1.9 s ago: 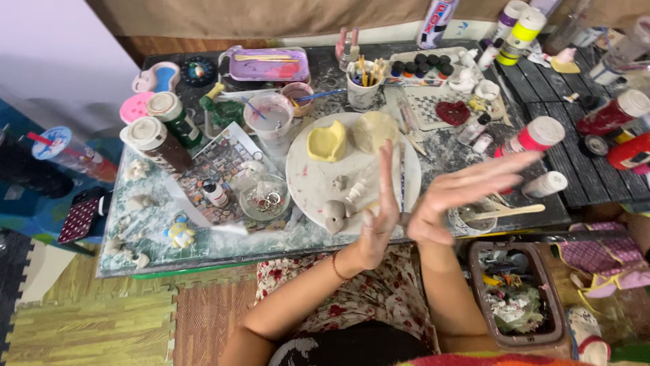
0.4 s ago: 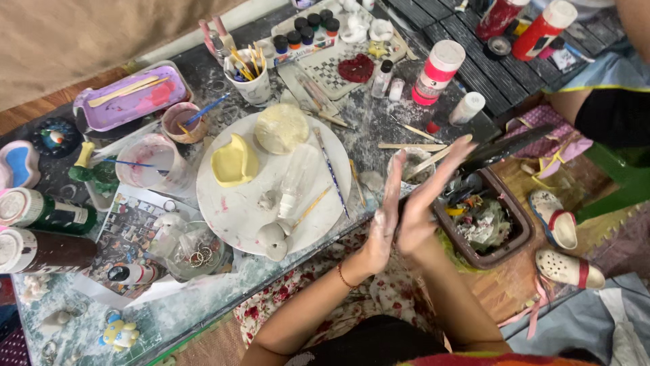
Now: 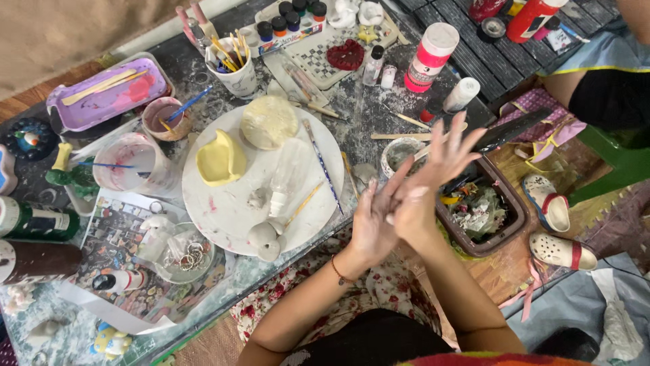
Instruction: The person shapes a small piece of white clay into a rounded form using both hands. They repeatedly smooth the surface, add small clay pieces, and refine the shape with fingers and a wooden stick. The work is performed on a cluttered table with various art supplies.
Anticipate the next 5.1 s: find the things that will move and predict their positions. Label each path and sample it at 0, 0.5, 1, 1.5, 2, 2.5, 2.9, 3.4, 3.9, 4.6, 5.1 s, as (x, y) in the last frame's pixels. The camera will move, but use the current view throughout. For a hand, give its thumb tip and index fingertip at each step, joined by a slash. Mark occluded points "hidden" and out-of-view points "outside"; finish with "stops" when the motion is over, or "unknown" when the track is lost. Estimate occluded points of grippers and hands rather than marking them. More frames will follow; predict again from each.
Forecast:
small white clay piece: hidden (390, 220) (407, 211) (406, 220) (406, 212) (410, 213) (421, 213) (421, 211) (417, 212) (421, 207) (405, 209)
left hand: (373, 182)/(407, 165) (363, 182)/(397, 151) (404, 213)/(414, 204) (408, 230)/(415, 217) (402, 223)/(409, 205) (401, 217)/(409, 202) (406, 224)/(411, 211) (403, 221)/(409, 210) (403, 220)/(413, 212) (398, 206)/(403, 198) (281, 198)/(278, 186)
right hand: (418, 186)/(438, 132) (387, 230)/(390, 210) (404, 219)/(415, 199) (406, 229)/(411, 212) (407, 227)/(412, 202) (409, 226)/(414, 203) (419, 223)/(419, 211) (418, 218)/(418, 207) (417, 223)/(415, 204) (430, 208)/(428, 203) (411, 210)/(410, 203)

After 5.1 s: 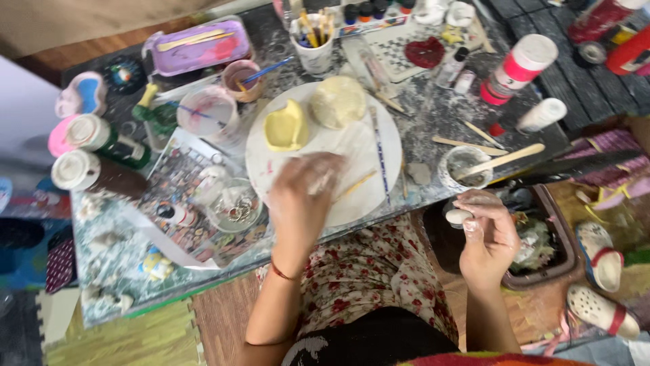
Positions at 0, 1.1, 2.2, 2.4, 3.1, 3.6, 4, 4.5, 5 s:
small white clay piece: (459, 216) (438, 213) (432, 211) (432, 211) (429, 210) (424, 219) (430, 238) (428, 246) (422, 250)
left hand: (339, 175)/(339, 162) (287, 171)/(281, 157) (293, 181)/(291, 161) (293, 175)/(291, 163) (292, 172)/(296, 159) (394, 228)/(400, 204) (418, 243)/(433, 245) (415, 248)/(434, 242) (414, 246)/(439, 245)
right hand: (466, 218)/(466, 211) (444, 215)/(446, 205) (436, 214)/(440, 205) (436, 214)/(439, 205) (432, 213)/(436, 204) (430, 219)/(429, 211) (428, 240)/(423, 226) (415, 249)/(422, 236) (418, 248)/(427, 242)

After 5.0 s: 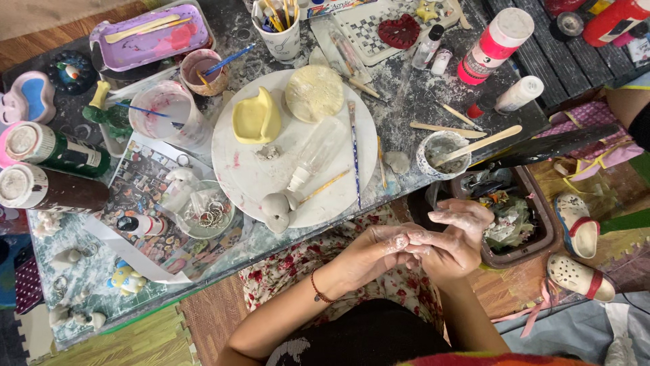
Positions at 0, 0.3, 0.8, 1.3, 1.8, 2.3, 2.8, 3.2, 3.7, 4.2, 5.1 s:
small white clay piece: (408, 242) (414, 243) (401, 237) (392, 231) (362, 228) (380, 216) (406, 211) (409, 219) (415, 226) (412, 229) (416, 233)
left hand: (399, 239)/(426, 236) (398, 241)/(419, 236) (399, 236)/(406, 230) (393, 236)/(395, 227) (357, 234)/(360, 220) (370, 225)/(381, 213) (401, 218)/(409, 204) (410, 232)/(405, 209) (406, 229)/(413, 206) (401, 227)/(409, 203) (406, 236)/(421, 230)
right hand: (404, 241)/(412, 235) (402, 246)/(407, 231) (397, 256)/(409, 237) (392, 234)/(399, 226) (374, 189)/(384, 187) (436, 157)/(447, 160) (437, 168)/(445, 166) (422, 219)/(421, 198) (419, 228)/(420, 214) (408, 231)/(411, 219) (410, 240)/(413, 220)

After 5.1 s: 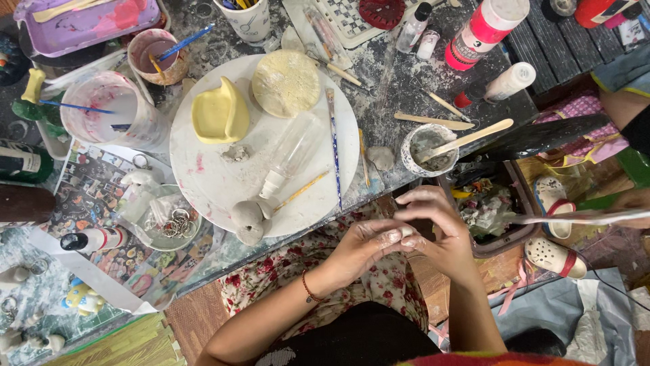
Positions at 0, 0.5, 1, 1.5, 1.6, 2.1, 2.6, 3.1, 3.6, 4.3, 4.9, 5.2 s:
small white clay piece: (405, 233) (407, 240) (404, 243) (406, 247) (406, 244) (400, 223) (399, 231) (401, 239) (392, 224) (387, 238) (371, 225) (375, 231)
left hand: (394, 235)/(409, 227) (399, 244)/(406, 236) (396, 251)/(402, 235) (400, 257)/(407, 237) (402, 255)/(408, 236) (394, 243)/(387, 199) (384, 228)/(394, 213) (386, 235)/(399, 222) (383, 231)/(397, 210) (376, 239)/(392, 222) (384, 237)/(392, 213) (385, 242)/(389, 213)
right hand: (398, 241)/(402, 220) (402, 253)/(402, 234) (403, 261)/(409, 244) (413, 266)/(410, 248) (417, 261)/(409, 239) (396, 228)/(400, 215) (391, 232)/(399, 218) (394, 243)/(399, 226) (434, 197)/(430, 182) (396, 210)/(389, 191) (376, 177)/(367, 170) (370, 179)/(359, 175)

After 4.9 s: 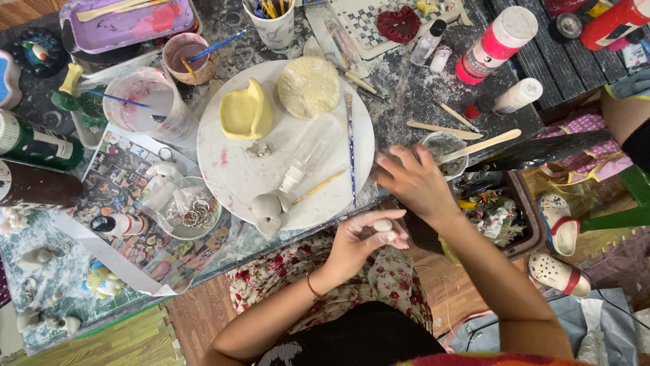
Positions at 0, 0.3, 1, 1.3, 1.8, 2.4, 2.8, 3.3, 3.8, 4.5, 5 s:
yellow wooden sculpting stick: hidden hidden (447, 186) (439, 219) (442, 219) (442, 219) (427, 220) (429, 225) (435, 222) (435, 219) (423, 217)
right hand: (388, 180)/(380, 173) (383, 182)/(372, 178) (446, 182)/(453, 175) (455, 215)/(448, 210) (451, 215)/(447, 213) (451, 213)/(447, 210) (445, 215)/(442, 212) (445, 220)/(442, 215) (448, 215)/(444, 211) (446, 215)/(444, 212) (444, 210)/(441, 208)

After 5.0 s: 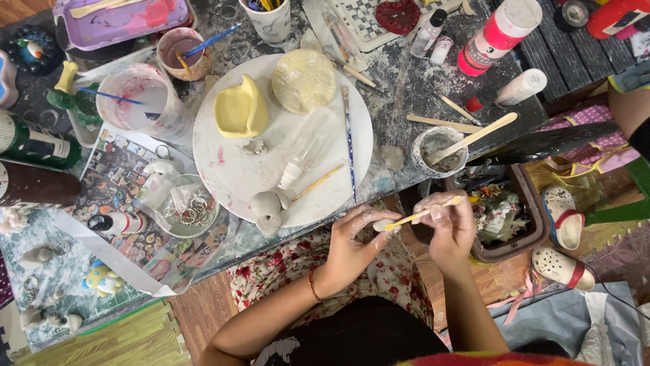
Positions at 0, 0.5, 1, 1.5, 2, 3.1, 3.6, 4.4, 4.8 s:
small white clay piece: (384, 225) (384, 225) (384, 230) (393, 239) (392, 245) (394, 245) (378, 210) (343, 231) (373, 208)
grey clay elephant figure: (268, 210) (268, 210) (268, 210) (268, 210) (268, 210) (268, 210) (268, 210) (295, 215) (272, 204)
yellow wooden sculpting stick: (422, 213) (437, 210) (386, 138) stops
left hand: (391, 233)/(394, 216) (392, 234)/(395, 216) (399, 242)/(401, 221) (391, 243)/(409, 238) (391, 245)/(404, 237) (392, 253)/(401, 228) (285, 234)/(251, 197) (310, 232)/(279, 195) (268, 227)/(272, 171)
right hand: (444, 206)/(441, 203) (452, 201)/(451, 199) (396, 183)/(396, 158) (394, 247)/(396, 232) (393, 249)/(397, 237) (392, 257)/(390, 240) (378, 214)/(372, 194) (337, 233)/(343, 212) (372, 212)/(370, 191)

